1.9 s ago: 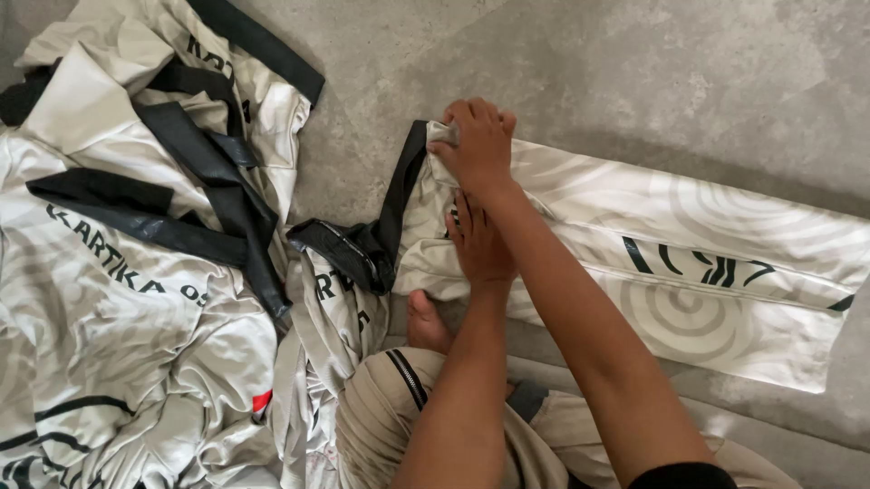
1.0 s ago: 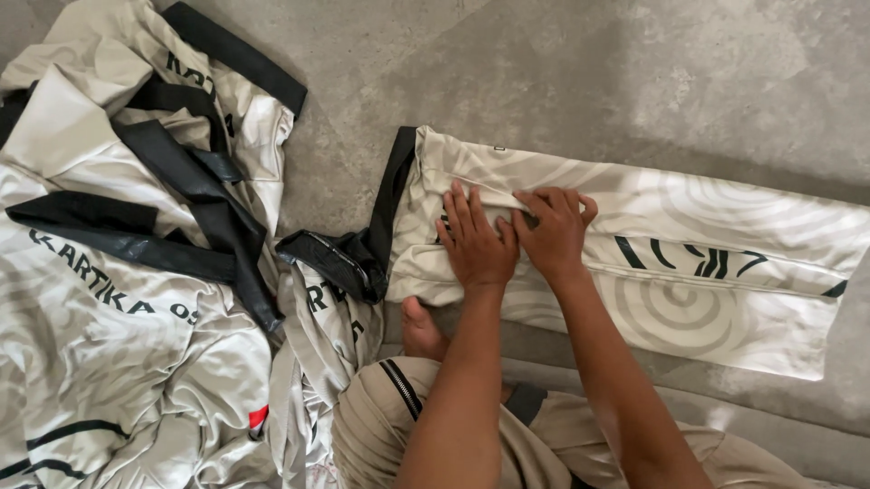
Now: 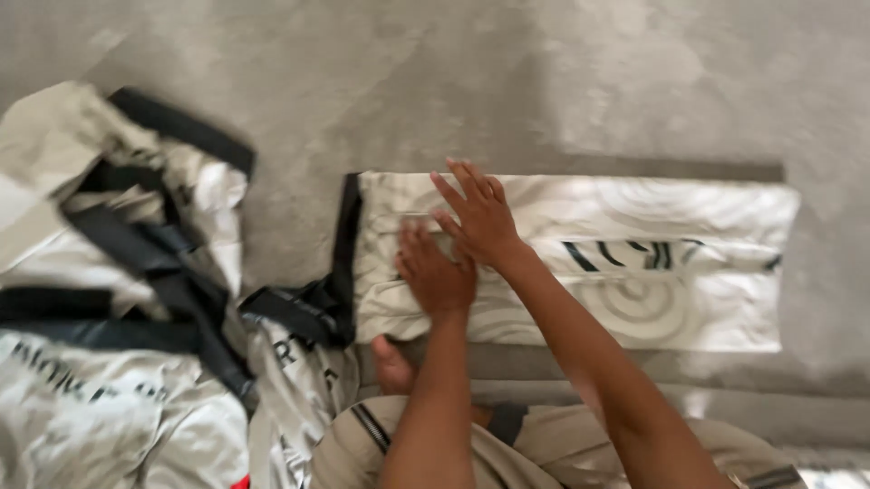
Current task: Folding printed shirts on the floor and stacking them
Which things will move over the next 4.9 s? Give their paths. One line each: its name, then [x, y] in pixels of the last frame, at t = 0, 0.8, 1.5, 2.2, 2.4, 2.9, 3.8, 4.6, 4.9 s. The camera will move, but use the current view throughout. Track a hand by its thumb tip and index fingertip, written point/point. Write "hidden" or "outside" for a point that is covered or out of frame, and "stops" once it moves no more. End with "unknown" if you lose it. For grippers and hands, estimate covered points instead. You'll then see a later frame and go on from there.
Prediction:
white patterned polo shirt with black collar: [565, 258] [558, 255] [570, 254] [571, 259] [567, 258] [564, 262] [577, 259] [547, 248] [574, 260]
left hand: [458, 248]/[420, 224] [467, 251]/[433, 224] [546, 243]/[539, 240] [554, 256]/[552, 237] [553, 257]/[552, 237] [647, 248]/[651, 232] [700, 262]/[692, 258] [762, 225]/[735, 221] [800, 224]/[759, 221]
right hand: [437, 210]/[434, 177] [718, 247]/[725, 230] [744, 241]/[745, 237] [679, 241]/[698, 207] [697, 237]/[720, 202] [745, 305]/[768, 296] [760, 261]/[767, 255] [756, 305]/[763, 297] [769, 307]/[774, 301]

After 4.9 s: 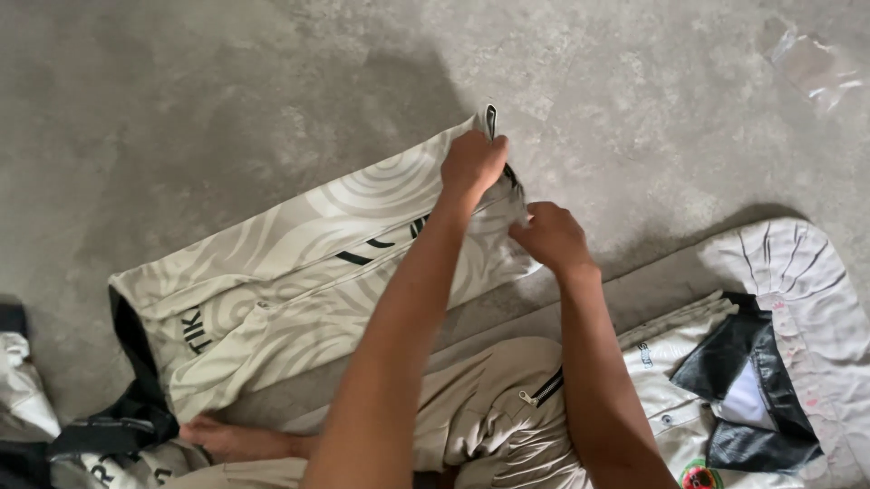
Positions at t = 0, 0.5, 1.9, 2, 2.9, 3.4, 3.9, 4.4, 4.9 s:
white patterned polo shirt with black collar: [326, 268] [277, 292] [281, 286] [286, 284] [272, 286] [273, 286] [279, 283] [281, 283] [286, 284]
left hand: [504, 142]/[490, 151] [335, 280]/[323, 278] [296, 288]/[243, 278] [278, 284]/[230, 274] [383, 310]/[384, 321] [395, 327]/[359, 329] [432, 310]/[440, 314] [446, 305]/[455, 310] [434, 304]/[445, 313]
right hand: [504, 228]/[526, 217] [381, 245]/[375, 224] [393, 201]/[415, 183] [403, 209]/[420, 192] [370, 201]/[374, 173] [375, 180]/[378, 167] [380, 165]/[401, 176] [410, 173]/[428, 159] [452, 272]/[465, 266]

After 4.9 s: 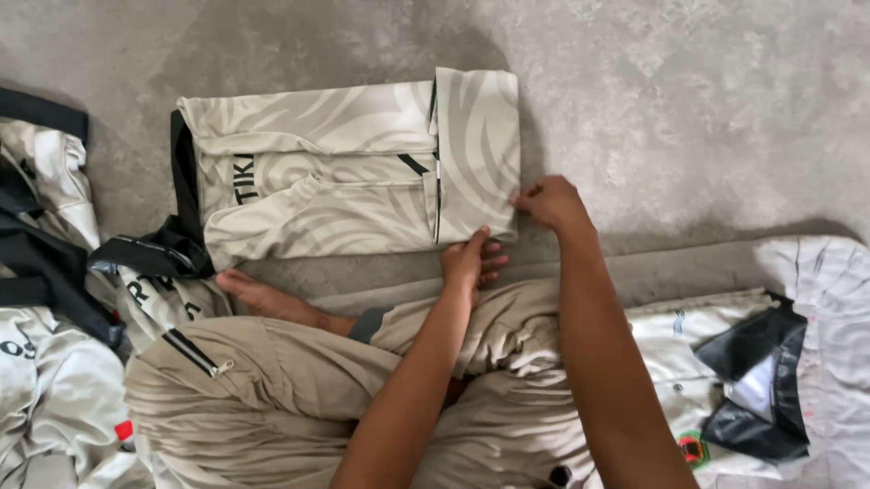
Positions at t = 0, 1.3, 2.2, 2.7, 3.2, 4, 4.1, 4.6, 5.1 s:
white patterned polo shirt with black collar: [351, 168] [350, 166] [349, 176] [348, 179] [477, 181] [417, 178] [412, 159] [415, 180] [418, 202]
left hand: [487, 228]/[492, 242] [438, 219]/[435, 211] [510, 254]/[501, 234] [503, 247]/[510, 254] [614, 244]/[608, 261] [396, 221]/[370, 239] [378, 202]/[333, 199] [352, 263]/[347, 255] [338, 187]/[327, 175]
right hand: [514, 201]/[525, 201] [457, 143]/[428, 140] [494, 102]/[505, 97] [495, 91]/[498, 110] [645, 66]/[649, 44] [475, 140]/[498, 102] [500, 145]/[530, 124] [480, 239]/[499, 237] [496, 164]/[520, 150]

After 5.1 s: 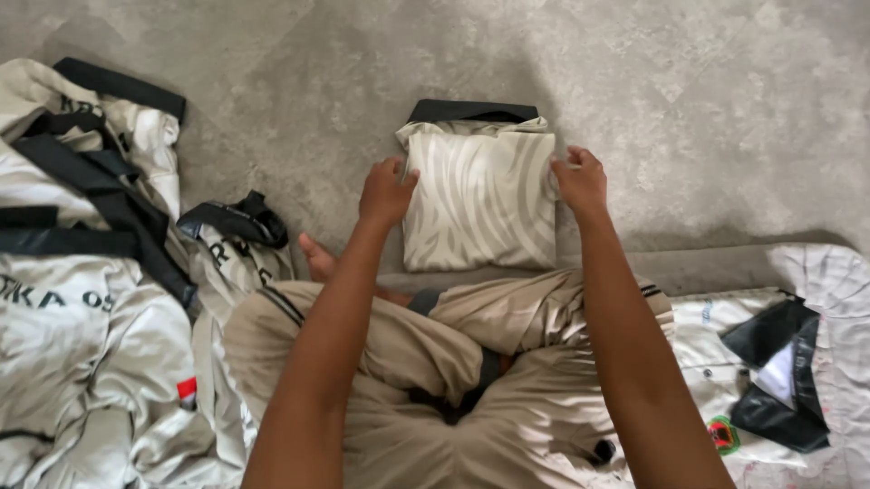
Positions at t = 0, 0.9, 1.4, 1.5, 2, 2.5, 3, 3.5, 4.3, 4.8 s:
white patterned polo shirt with black collar: [480, 190] [470, 175] [475, 172] [474, 169] [476, 142] [473, 145] [472, 153] [471, 165] [473, 184] [471, 174]
left hand: [415, 170]/[401, 162] [411, 148]/[402, 149] [416, 150]/[406, 152] [416, 142]/[410, 141] [423, 143]/[391, 126] [421, 213]/[410, 205] [404, 220]/[387, 220] [410, 230]/[397, 227] [410, 148]/[397, 147] [403, 142]/[386, 135]
right hand: [551, 160]/[570, 152] [529, 150]/[544, 131] [533, 159]/[547, 151] [532, 152]/[540, 144] [535, 150]/[552, 131] [535, 208]/[548, 184] [546, 205]/[554, 197] [533, 223]/[540, 218] [530, 138]/[542, 135] [530, 140]/[546, 131]

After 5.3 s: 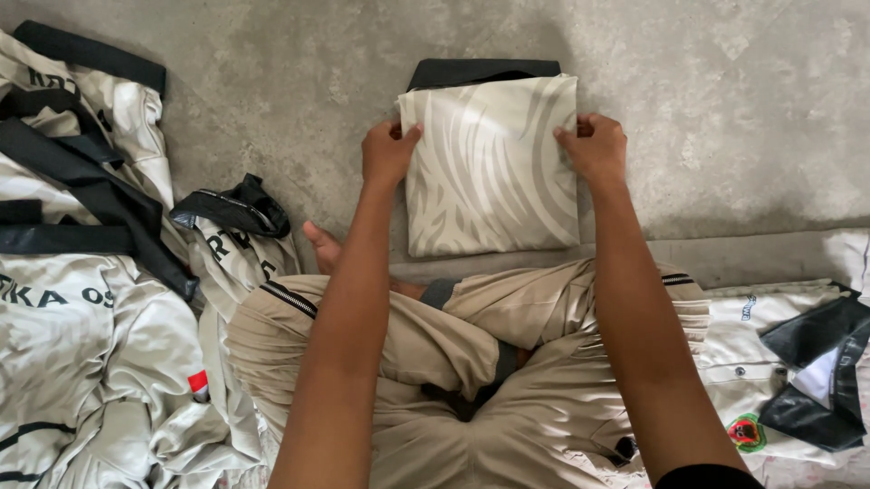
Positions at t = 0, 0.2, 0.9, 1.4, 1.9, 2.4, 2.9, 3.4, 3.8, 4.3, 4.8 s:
white patterned polo shirt with black collar: [491, 160] [490, 159] [487, 155] [490, 157] [486, 157] [467, 153] [516, 117] [489, 154] [486, 153] [488, 160] [488, 160]
left hand: [420, 126]/[408, 131] [421, 124]/[406, 126] [406, 106]/[388, 93] [427, 121]/[396, 88] [499, 170]/[499, 137] [463, 141]/[457, 134] [449, 87]/[469, 94] [409, 115]/[402, 122] [396, 105]/[398, 100] [406, 107]/[409, 120] [412, 102]/[412, 97]
right hand: [557, 132]/[572, 124] [557, 131]/[561, 133] [570, 110]/[594, 85] [554, 130]/[596, 98] [551, 122]/[550, 121] [491, 176]/[476, 171] [560, 117]/[563, 121] [546, 130]/[563, 113] [550, 116]/[558, 91] [552, 110]/[548, 117] [560, 125]/[556, 96]

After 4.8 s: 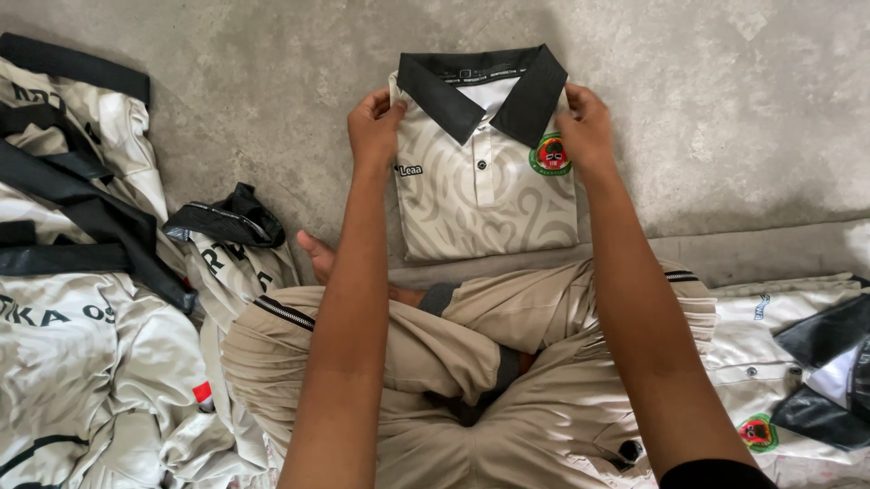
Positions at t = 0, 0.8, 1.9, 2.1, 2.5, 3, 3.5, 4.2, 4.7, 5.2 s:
white patterned polo shirt with black collar: [485, 158] [485, 157] [480, 144] [479, 161] [477, 168] [477, 151] [474, 147] [473, 148] [468, 153] [468, 157]
left hand: [403, 99]/[402, 94] [404, 142]/[393, 141] [400, 216]/[384, 216] [408, 231]/[392, 229] [415, 172]/[413, 163] [525, 68]/[512, 74] [527, 79]/[517, 86] [414, 55]/[410, 55] [442, 133]/[439, 101] [430, 134]/[435, 128]
right hand: [561, 116]/[557, 85] [554, 160]/[561, 149] [568, 203]/[581, 203] [558, 212]/[569, 206] [574, 141]/[567, 132] [542, 65]/[544, 51] [526, 53]/[516, 31] [535, 37]/[517, 51] [497, 91]/[528, 57] [492, 126]/[490, 117]

